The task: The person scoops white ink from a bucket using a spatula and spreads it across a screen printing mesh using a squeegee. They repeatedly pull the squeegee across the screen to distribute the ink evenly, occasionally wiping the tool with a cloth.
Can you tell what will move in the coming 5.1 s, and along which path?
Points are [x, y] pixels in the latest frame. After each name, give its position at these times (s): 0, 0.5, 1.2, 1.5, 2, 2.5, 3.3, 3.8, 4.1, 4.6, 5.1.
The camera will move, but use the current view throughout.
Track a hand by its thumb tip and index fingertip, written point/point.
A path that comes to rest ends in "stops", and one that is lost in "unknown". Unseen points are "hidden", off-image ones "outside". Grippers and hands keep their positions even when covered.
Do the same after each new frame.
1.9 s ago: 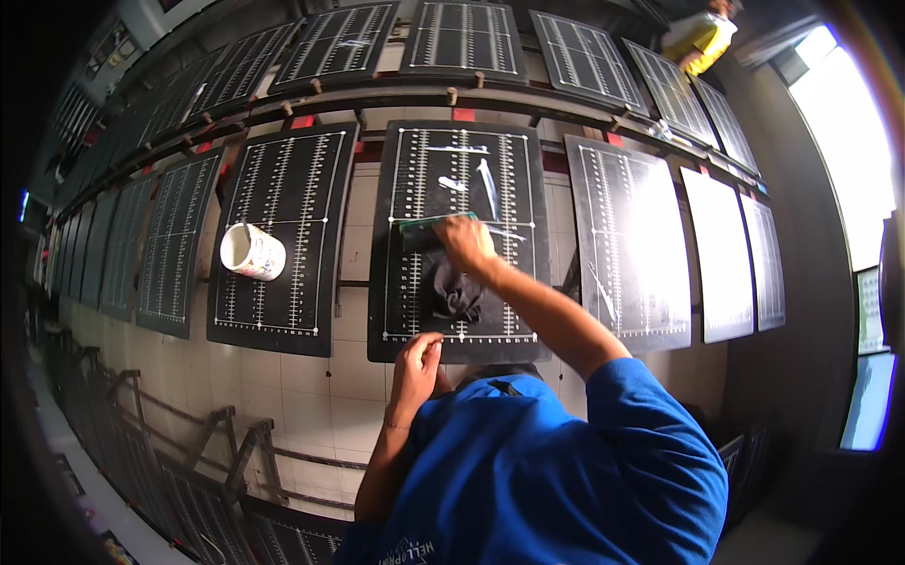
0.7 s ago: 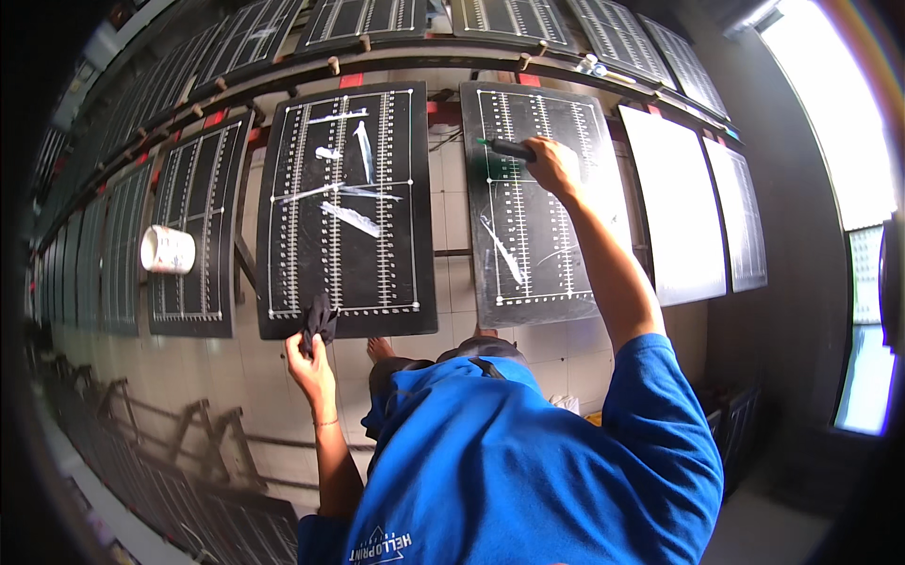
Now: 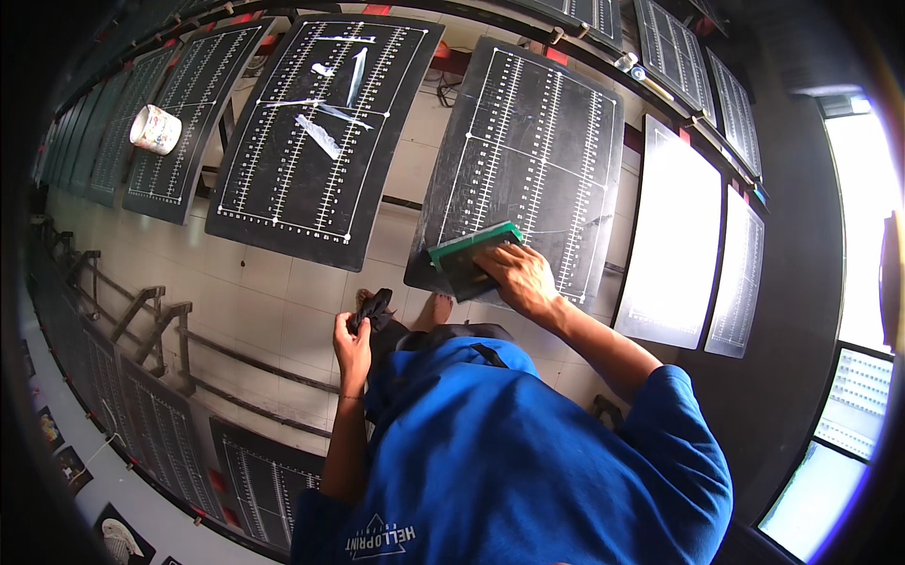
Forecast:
black squeegee with green blade: [477, 260] [577, 216] [280, 184] [277, 163] [302, 212] [431, 227] [574, 289] [574, 199] [476, 176] [316, 235] [341, 224]
dark cloth rag: [372, 309] [385, 312] [299, 331] [285, 337] [288, 324] [324, 343] [514, 347] [501, 364] [457, 373] [380, 376] [370, 354]
left hand: [365, 319]/[357, 315] [380, 312]/[371, 307] [306, 338]/[302, 339] [293, 344]/[290, 345] [293, 329]/[290, 328] [321, 345]/[317, 341] [502, 346]/[497, 344] [490, 361]/[485, 358] [447, 371]/[441, 369] [382, 377]/[380, 373] [371, 354]/[373, 351]
right hand: [500, 274]/[480, 258] [599, 228]/[599, 213] [300, 191]/[298, 173] [290, 168]/[296, 154] [327, 216]/[318, 202] [459, 208]/[437, 206] [595, 281]/[577, 285] [595, 192]/[579, 180] [495, 168]/[486, 168] [337, 248]/[323, 234] [365, 229]/[347, 218]

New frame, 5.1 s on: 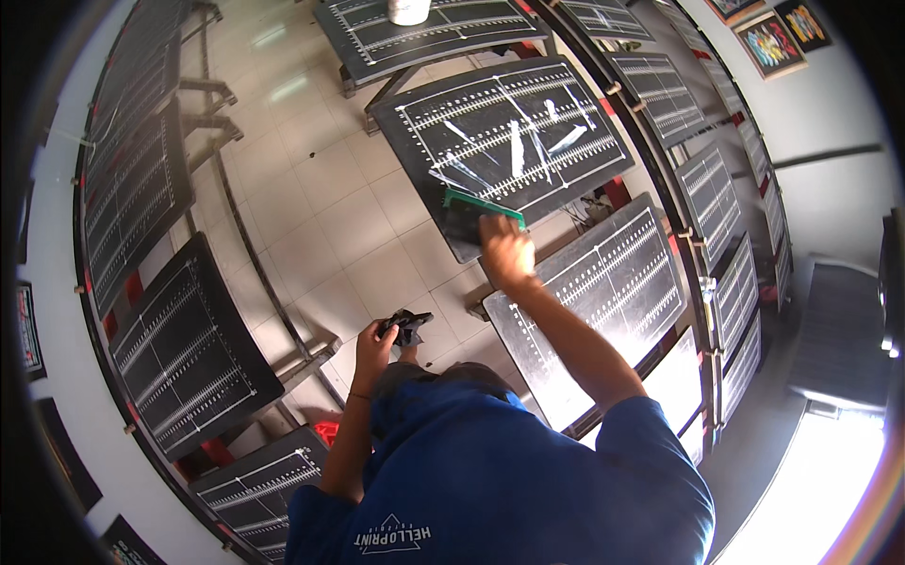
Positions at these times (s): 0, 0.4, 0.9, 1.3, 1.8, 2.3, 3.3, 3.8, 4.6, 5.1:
black squeegee with green blade: [478, 220] [576, 218] [545, 408] [606, 360] [615, 342] [676, 292] [554, 344] [597, 312] [649, 254] [668, 295]
dark cloth rag: [406, 326] [420, 318] [432, 321] [423, 323] [420, 323] [423, 332] [402, 245] [357, 233] [333, 296] [332, 314]
left hand: [396, 326]/[395, 325] [413, 316]/[414, 311] [431, 312]/[428, 310] [421, 315]/[416, 311] [418, 315]/[413, 312] [421, 325]/[415, 322] [406, 234]/[406, 232] [355, 221]/[352, 222] [329, 288]/[324, 289] [327, 306]/[324, 307]
right hand: [491, 241]/[486, 221] [583, 243]/[588, 232] [538, 427]/[549, 413] [596, 379]/[610, 363] [606, 361]/[618, 343] [678, 307]/[680, 299] [530, 346]/[547, 350] [581, 323]/[594, 315] [652, 271]/[653, 272] [669, 308]/[668, 309]

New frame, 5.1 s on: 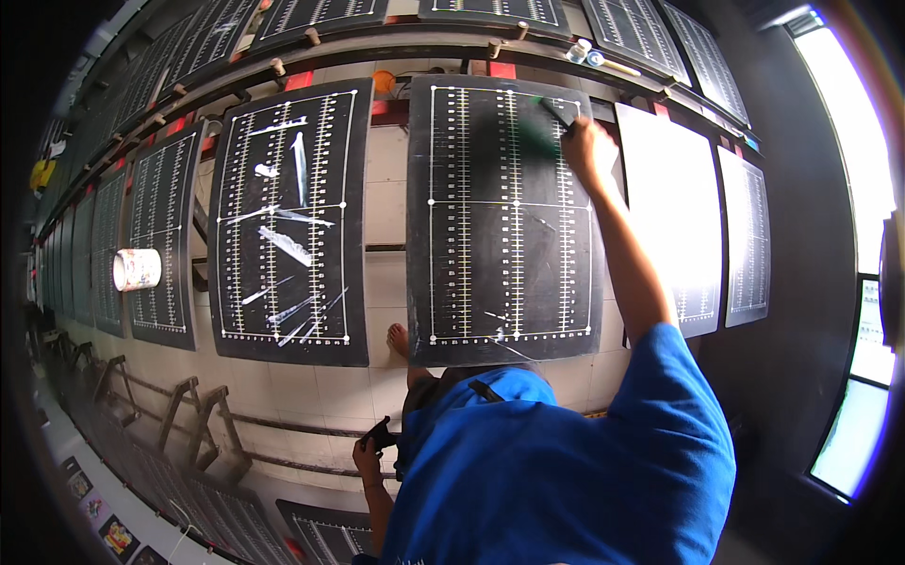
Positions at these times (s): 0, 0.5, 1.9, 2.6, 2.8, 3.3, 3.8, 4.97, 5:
black squeegee with green blade: [557, 123] [446, 116] [560, 152] [580, 291] [560, 314] [402, 333] [511, 346] [516, 307] [511, 298]
dark cloth rag: [379, 435] [373, 442] [370, 428] [342, 408] [335, 388] [324, 389] [325, 380] [379, 387] [384, 386]
left hand: [370, 437]/[371, 437] [366, 444]/[367, 442] [360, 428]/[360, 431] [333, 405]/[334, 409] [326, 386]/[325, 384] [315, 387]/[316, 387] [319, 373]/[319, 367] [370, 391]/[361, 385] [374, 390]/[366, 383]
right hand: [573, 132]/[574, 132] [462, 129]/[464, 125] [584, 155]/[583, 152] [588, 319]/[591, 293] [551, 346]/[567, 328] [402, 364]/[414, 351] [506, 371]/[516, 355] [540, 309]/[527, 294] [536, 298]/[525, 282]

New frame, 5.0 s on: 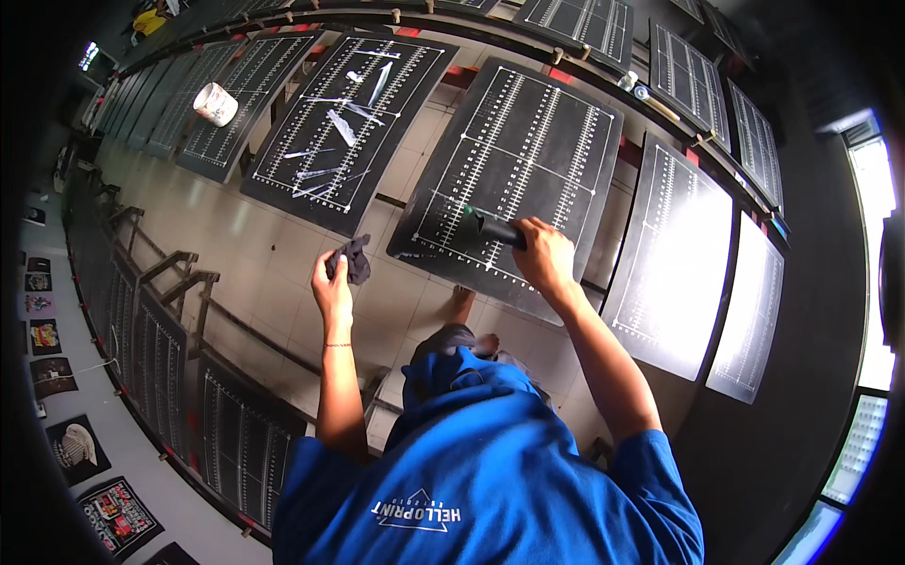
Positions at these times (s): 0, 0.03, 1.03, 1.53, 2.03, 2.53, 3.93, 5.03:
black squeegee with green blade: [498, 229] [497, 221] [419, 318] [495, 197] [493, 309] [484, 147] [549, 299] [619, 263]
dark cloth rag: [352, 260] [357, 264] [432, 332] [455, 301] [446, 322] [431, 321] [462, 366] [487, 300]
left hand: [343, 257]/[339, 252] [347, 260]/[344, 256] [418, 322]/[418, 317] [444, 300]/[447, 291] [433, 323]/[435, 314] [420, 319]/[423, 311] [450, 370]/[452, 361] [506, 302]/[489, 297]
right hand: [518, 240]/[512, 221] [519, 230]/[514, 212] [445, 327]/[431, 308] [518, 208]/[508, 195] [520, 323]/[510, 304] [508, 152]/[503, 147] [552, 323]/[547, 298] [638, 280]/[637, 273]

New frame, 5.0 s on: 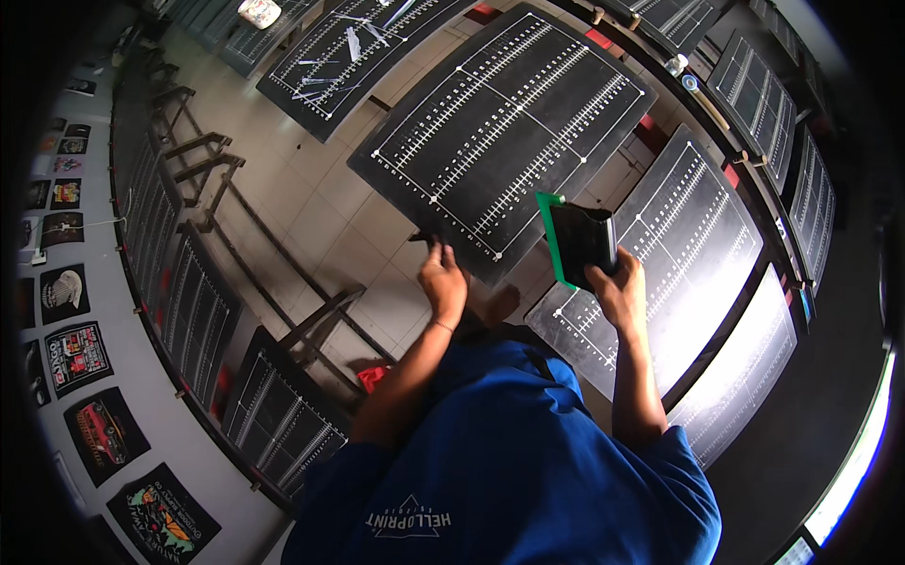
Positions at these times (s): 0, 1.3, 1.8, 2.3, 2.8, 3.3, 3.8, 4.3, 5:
black squeegee with green blade: [577, 243] [614, 390] [588, 392] [566, 399] [584, 396] [585, 255] [533, 228] [452, 325] [365, 69]
dark cloth rag: [430, 237] [648, 98] [585, 172] [505, 269] [507, 122] [505, 28] [416, 96] [292, 181] [254, 161]
left hand: [448, 246]/[435, 236] [631, 121]/[633, 123] [562, 197]/[561, 198] [476, 297]/[478, 295] [602, 146]/[593, 140] [500, 30]/[502, 30] [403, 105]/[411, 103] [289, 172]/[295, 171] [253, 153]/[255, 155]
right hand: [592, 270]/[598, 264] [595, 410]/[606, 406] [568, 412]/[578, 408] [548, 417]/[558, 411] [569, 415]/[579, 408] [570, 275]/[581, 277] [518, 251]/[530, 250] [442, 340]/[460, 338] [358, 89]/[371, 81]

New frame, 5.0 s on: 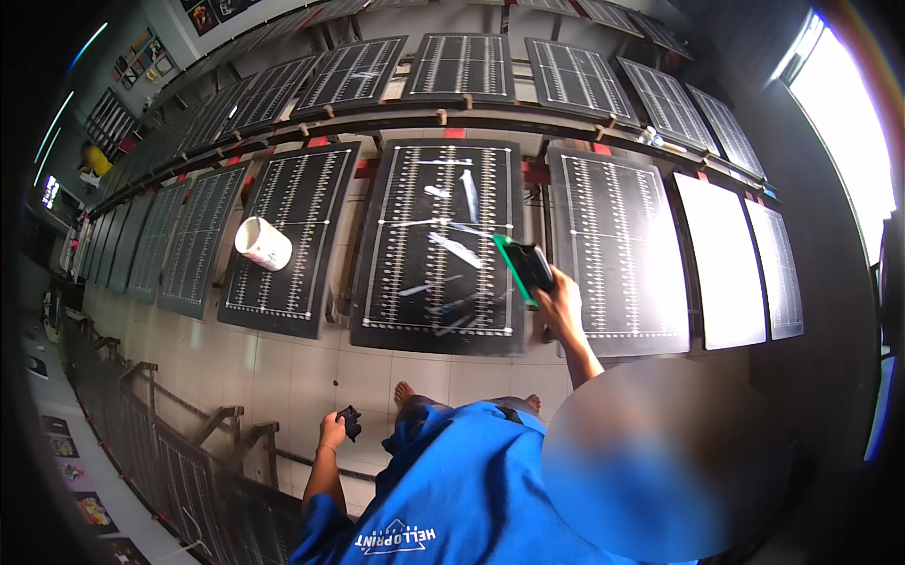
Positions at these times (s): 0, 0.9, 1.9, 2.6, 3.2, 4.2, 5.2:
black squeegee with green blade: [525, 268] [430, 235] [425, 198] [457, 205] [461, 311] [415, 256] [409, 180]
dark cloth rag: [349, 421] [333, 432] [342, 432] [337, 419] [345, 403] [327, 428] [334, 432]
left hand: [343, 415]/[343, 415] [326, 426]/[330, 427] [334, 425]/[339, 426] [331, 413]/[335, 416] [338, 399]/[343, 402] [324, 424]/[327, 426] [327, 427]/[331, 430]
right hand: [537, 289]/[540, 276] [442, 245]/[431, 227] [438, 210]/[434, 198] [473, 221]/[467, 206] [474, 335]/[464, 309] [429, 267]/[419, 251] [421, 188]/[413, 178]

